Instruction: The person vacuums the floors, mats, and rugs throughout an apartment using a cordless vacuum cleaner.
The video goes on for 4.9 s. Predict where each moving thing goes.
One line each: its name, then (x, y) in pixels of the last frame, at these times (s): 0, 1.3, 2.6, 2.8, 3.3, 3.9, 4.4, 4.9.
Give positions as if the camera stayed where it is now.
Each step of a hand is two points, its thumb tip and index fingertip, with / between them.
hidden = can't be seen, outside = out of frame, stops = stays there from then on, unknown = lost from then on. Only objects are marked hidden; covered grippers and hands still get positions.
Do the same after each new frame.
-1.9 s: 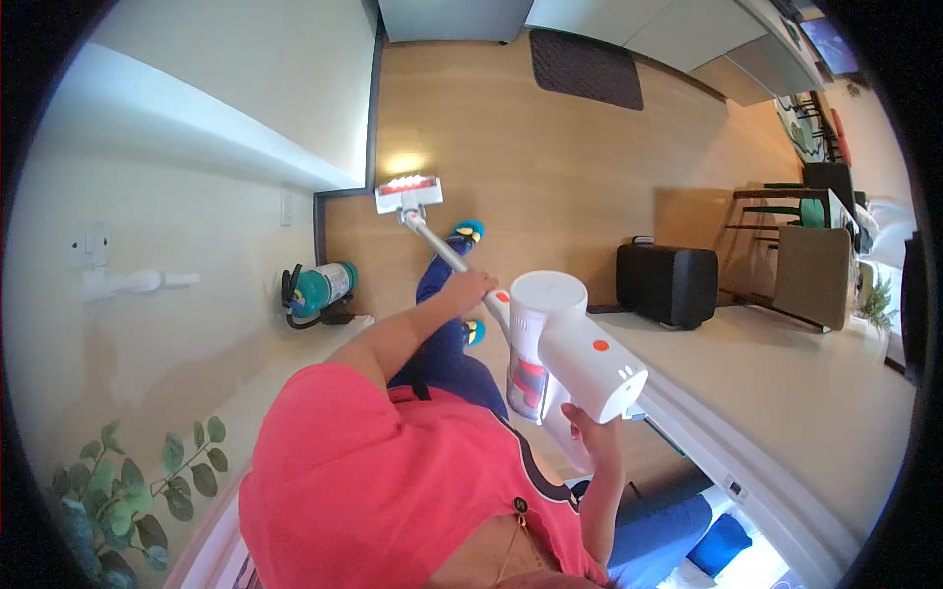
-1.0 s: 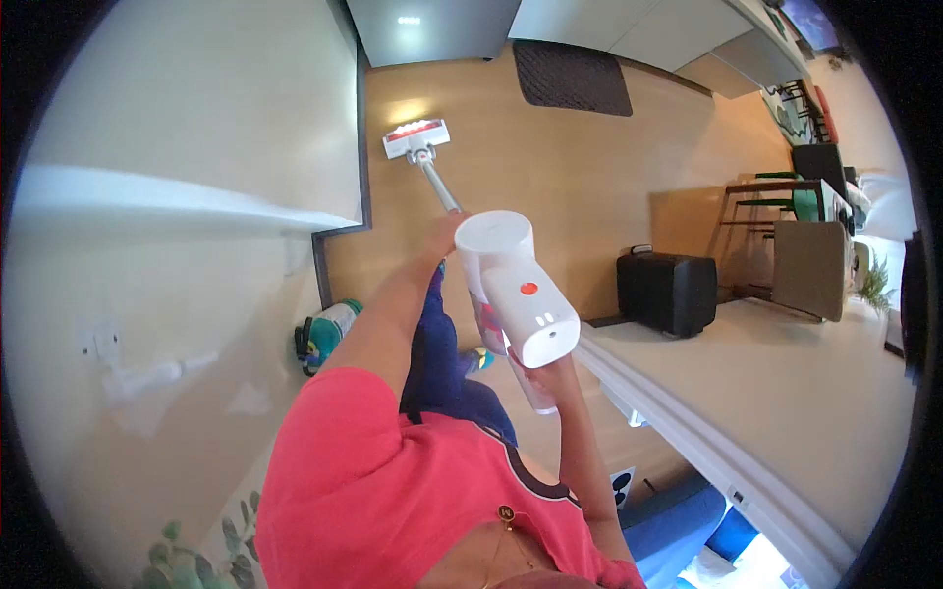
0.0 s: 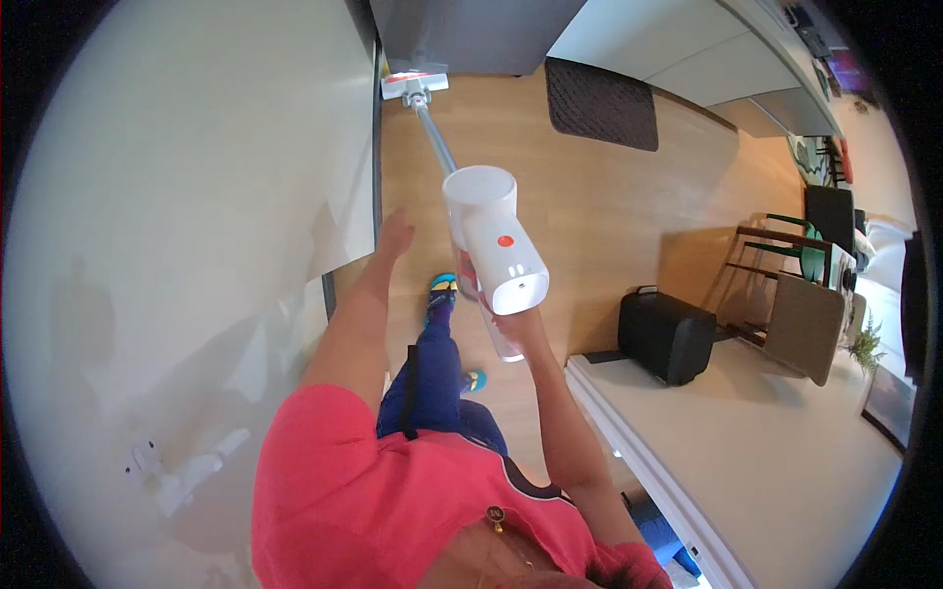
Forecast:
white cordless stick vacuum cleaner: (482, 216) (558, 503) (640, 378) (652, 341) (672, 311) (702, 229) (708, 160) (631, 185)
left hand: (410, 222)/(401, 201) (443, 376)/(439, 360) (459, 265)/(458, 248) (451, 214)/(450, 201) (466, 121)/(468, 115) (590, 89)/(587, 88) (621, 89)/(619, 94) (584, 133)/(602, 155)
right hand: (482, 295)/(491, 280) (535, 546)/(543, 540) (610, 414)/(608, 414) (629, 379)/(627, 380) (641, 375)/(641, 381) (666, 249)/(669, 261) (680, 151)/(672, 161) (665, 153)/(657, 165)

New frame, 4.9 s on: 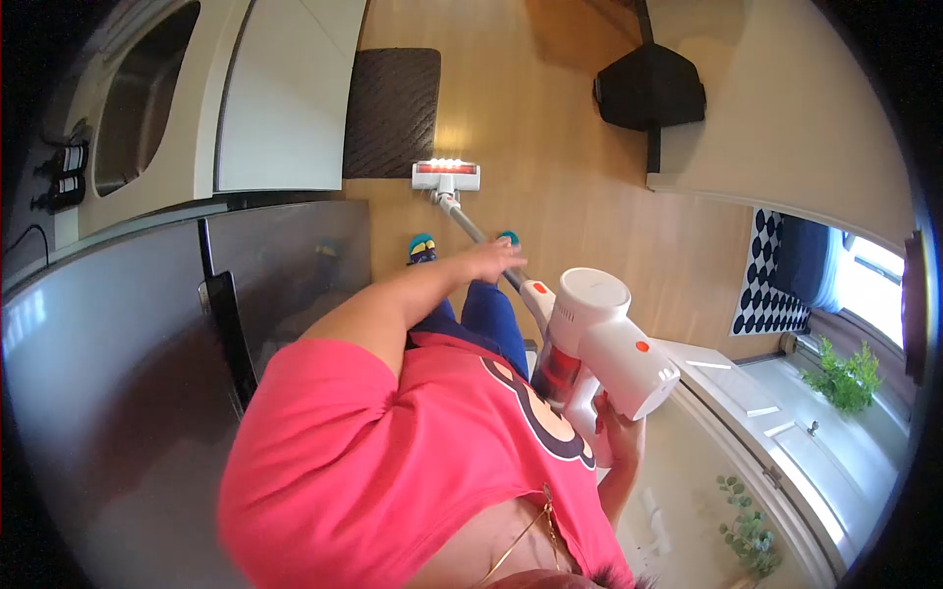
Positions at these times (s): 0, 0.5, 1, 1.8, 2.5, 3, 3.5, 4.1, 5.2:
white cordless stick vacuum cleaner: (585, 317) (574, 226) (503, 138) (480, 122) (595, 260) (581, 251) (566, 224) (530, 172) (557, 198)
left hand: (501, 268)/(524, 257) (498, 201)/(508, 196) (450, 125)/(459, 118) (431, 112)/(435, 106) (501, 206)/(506, 198) (503, 219)/(506, 212) (493, 203)/(497, 196) (463, 161)/(466, 154) (502, 170)/(508, 164)
right hand: (600, 398)/(604, 397) (605, 307)/(606, 299) (534, 198)/(533, 180) (503, 188)/(505, 179) (632, 363)/(631, 361) (625, 339)/(628, 339) (601, 300)/(603, 297) (568, 241)/(562, 227) (600, 280)/(594, 259)

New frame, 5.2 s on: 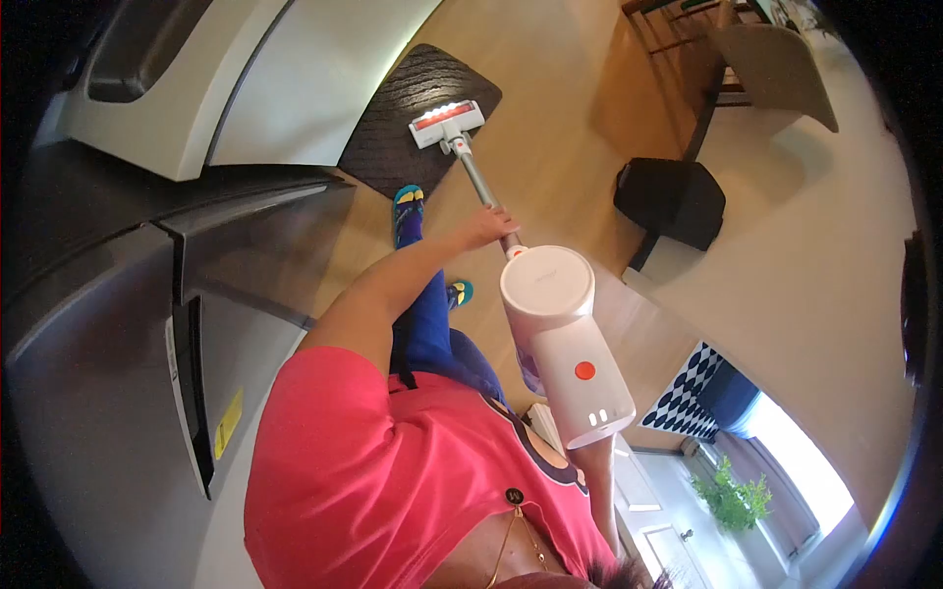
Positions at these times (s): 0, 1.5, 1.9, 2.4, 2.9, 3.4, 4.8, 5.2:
white cordless stick vacuum cleaner: (547, 303) (704, 350) (688, 309) (616, 276) (567, 245) (553, 269) (571, 240) (645, 236)
left hand: (503, 233)/(511, 230) (602, 258)/(609, 253) (590, 250)/(597, 245) (541, 240)/(545, 233) (491, 212)/(497, 205) (491, 223)/(493, 217) (502, 198)/(510, 193) (533, 181)/(541, 173)
right hand: (554, 417)/(557, 396) (654, 403)/(658, 386) (696, 383)/(697, 369) (671, 354)/(670, 336) (629, 339)/(624, 307) (616, 366)/(616, 331) (621, 336)/(614, 303) (673, 355)/(678, 324)

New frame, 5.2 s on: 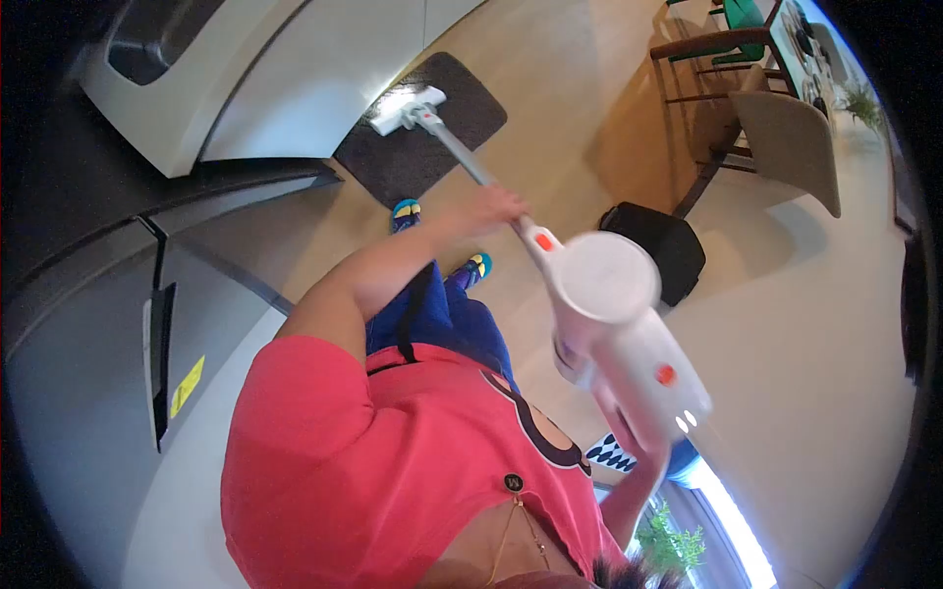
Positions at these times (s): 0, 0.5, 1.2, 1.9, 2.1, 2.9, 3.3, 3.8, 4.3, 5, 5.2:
white cordless stick vacuum cleaner: (604, 299) (659, 359) (650, 324) (661, 312) (663, 311) (642, 316) (585, 301) (497, 438) (499, 458) (571, 391) (580, 413)
left hand: (512, 220)/(521, 214) (599, 260)/(608, 263) (596, 247)/(608, 252) (606, 243)/(618, 249) (604, 244)/(615, 248) (606, 243)/(618, 250) (565, 245)/(575, 252) (481, 352)/(489, 359) (486, 366)/(488, 371) (563, 320)/(566, 326) (556, 327)/(563, 332)
right hand: (606, 411)/(616, 385) (636, 458)/(637, 455) (642, 406)/(648, 397) (664, 392)/(666, 385) (675, 382)/(675, 384) (654, 400)/(661, 377) (597, 390)/(607, 380) (489, 533)/(506, 518) (491, 520)/(485, 517) (571, 420)/(559, 420) (577, 465)/(568, 468)

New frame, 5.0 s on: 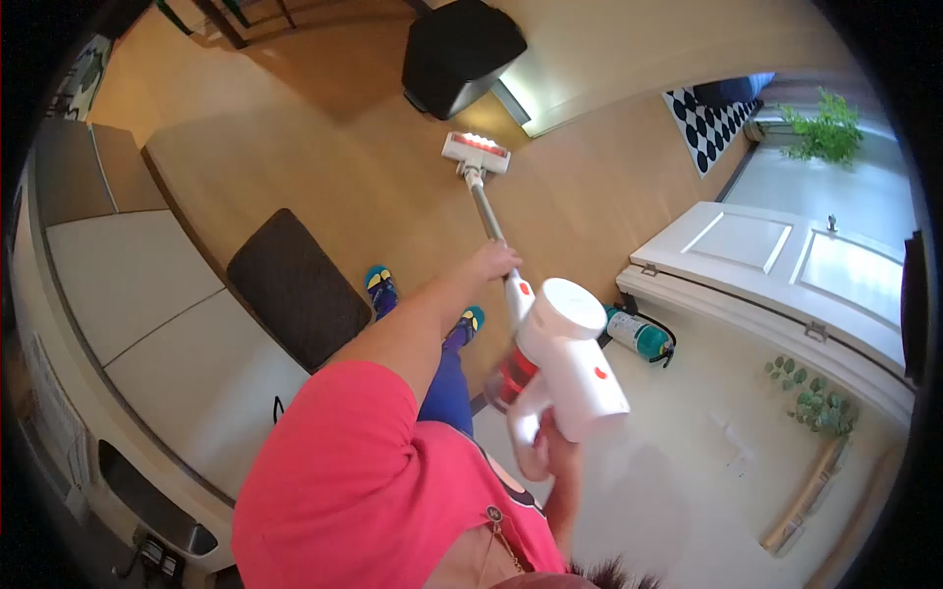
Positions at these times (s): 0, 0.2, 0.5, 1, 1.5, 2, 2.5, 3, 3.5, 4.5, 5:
white cordless stick vacuum cleaner: (560, 330) (577, 349) (525, 300) (409, 106) outside outside outside outside outside outside outside
left hand: (503, 270)/(511, 267) (500, 298)/(509, 290) (476, 258)/(477, 249) (293, 157)/(285, 134) (232, 150)/(226, 139) (261, 85)/(257, 80) (306, 11)/(298, 13) (296, 62)/(289, 66) (339, 25)/(339, 20) (423, 66)/(405, 65) outside
right hand: (545, 411)/(543, 415) (582, 439)/(586, 438) (562, 403)/(572, 374) (415, 175)/(432, 169) (351, 24)/(374, 31) outside outside outside outside outside outside

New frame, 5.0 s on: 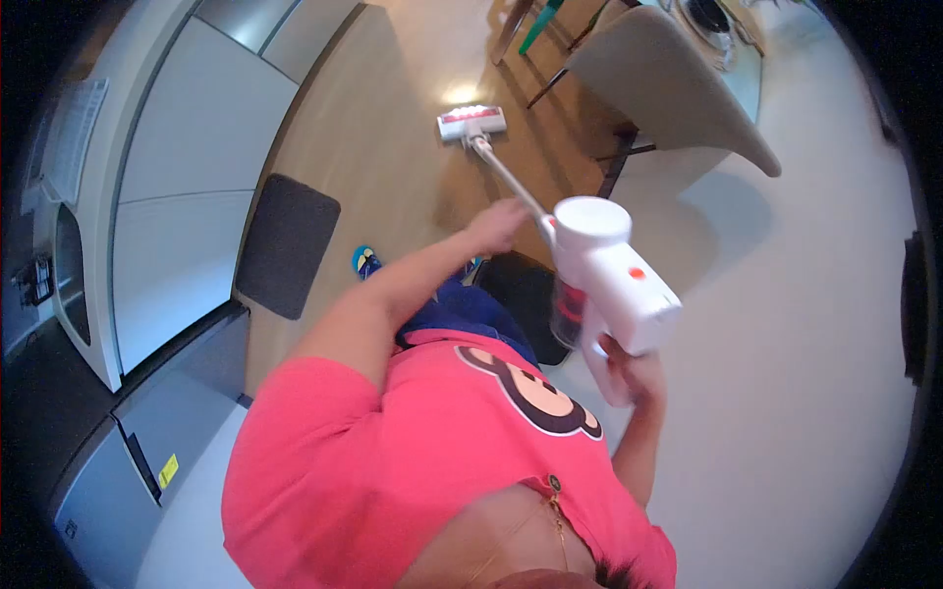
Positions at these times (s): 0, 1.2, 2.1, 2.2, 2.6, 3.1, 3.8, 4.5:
white cordless stick vacuum cleaner: (589, 247) (480, 155) (361, 197) (359, 192) (294, 172) (214, 63) (274, 87) (197, 335)
left hand: (514, 236)/(528, 212) (464, 148)/(463, 145) (369, 203)/(379, 196) (362, 204)/(377, 194) (306, 158)/(319, 150) (240, 84)/(248, 71) (214, 144)/(225, 132) (225, 231)/(235, 219)
right hand: (601, 341)/(613, 325) (575, 197)/(564, 178) (296, 302)/(319, 250) (279, 302)/(306, 260) (239, 266)/(255, 259) (183, 121)/(199, 123) (251, 159)/(279, 143) (183, 395)/(209, 394)

